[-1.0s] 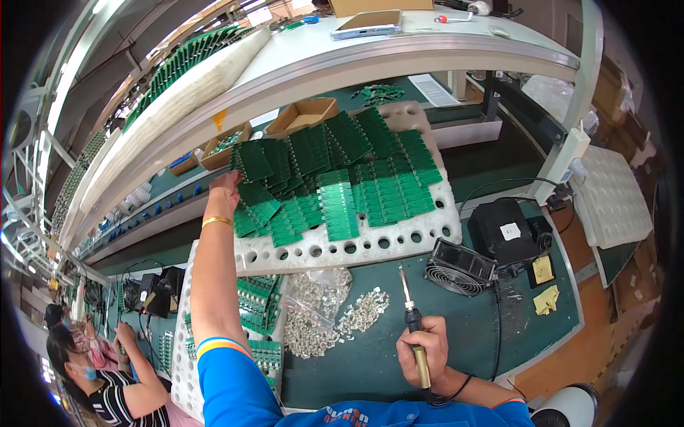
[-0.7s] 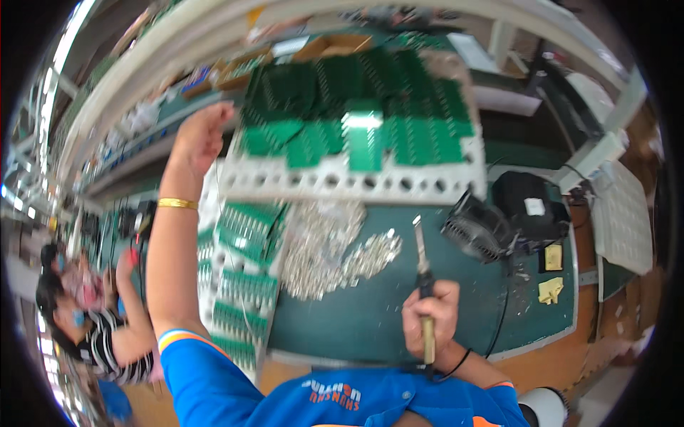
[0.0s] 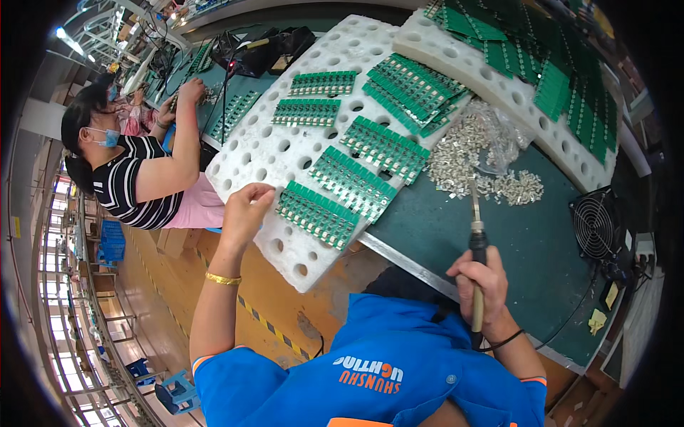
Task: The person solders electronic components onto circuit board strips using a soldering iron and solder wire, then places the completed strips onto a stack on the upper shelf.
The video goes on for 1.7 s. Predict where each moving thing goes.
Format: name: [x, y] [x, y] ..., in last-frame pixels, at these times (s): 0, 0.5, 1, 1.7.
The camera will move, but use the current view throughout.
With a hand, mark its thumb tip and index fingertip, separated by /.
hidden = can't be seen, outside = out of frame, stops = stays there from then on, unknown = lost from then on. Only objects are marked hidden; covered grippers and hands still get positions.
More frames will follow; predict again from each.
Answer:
soldering iron: [478, 246] [366, 226] [356, 222] [419, 233]
left hand: [271, 193]/[272, 193] [283, 191]/[280, 197] [275, 198]/[272, 200] [265, 202]/[262, 207]
right hand: [450, 272]/[459, 262] [368, 256]/[357, 241] [357, 252]/[348, 239] [403, 264]/[407, 255]

